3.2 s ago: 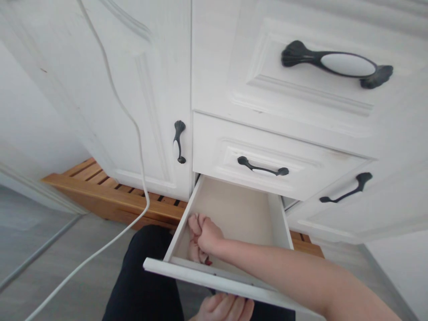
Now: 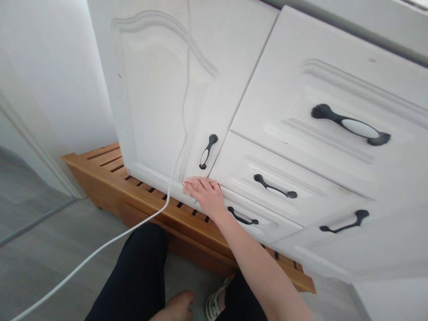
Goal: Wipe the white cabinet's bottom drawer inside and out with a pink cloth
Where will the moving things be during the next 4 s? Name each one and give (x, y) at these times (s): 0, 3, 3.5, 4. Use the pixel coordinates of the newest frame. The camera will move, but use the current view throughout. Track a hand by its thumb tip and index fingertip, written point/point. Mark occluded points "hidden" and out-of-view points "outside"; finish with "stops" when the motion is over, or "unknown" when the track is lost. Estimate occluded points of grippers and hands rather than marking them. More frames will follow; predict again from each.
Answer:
pink cloth: (198, 185) (237, 201) (245, 206) (288, 235)
right hand: (194, 192)/(187, 183) (230, 210)/(221, 203) (241, 214)/(232, 207) (296, 241)/(286, 230)

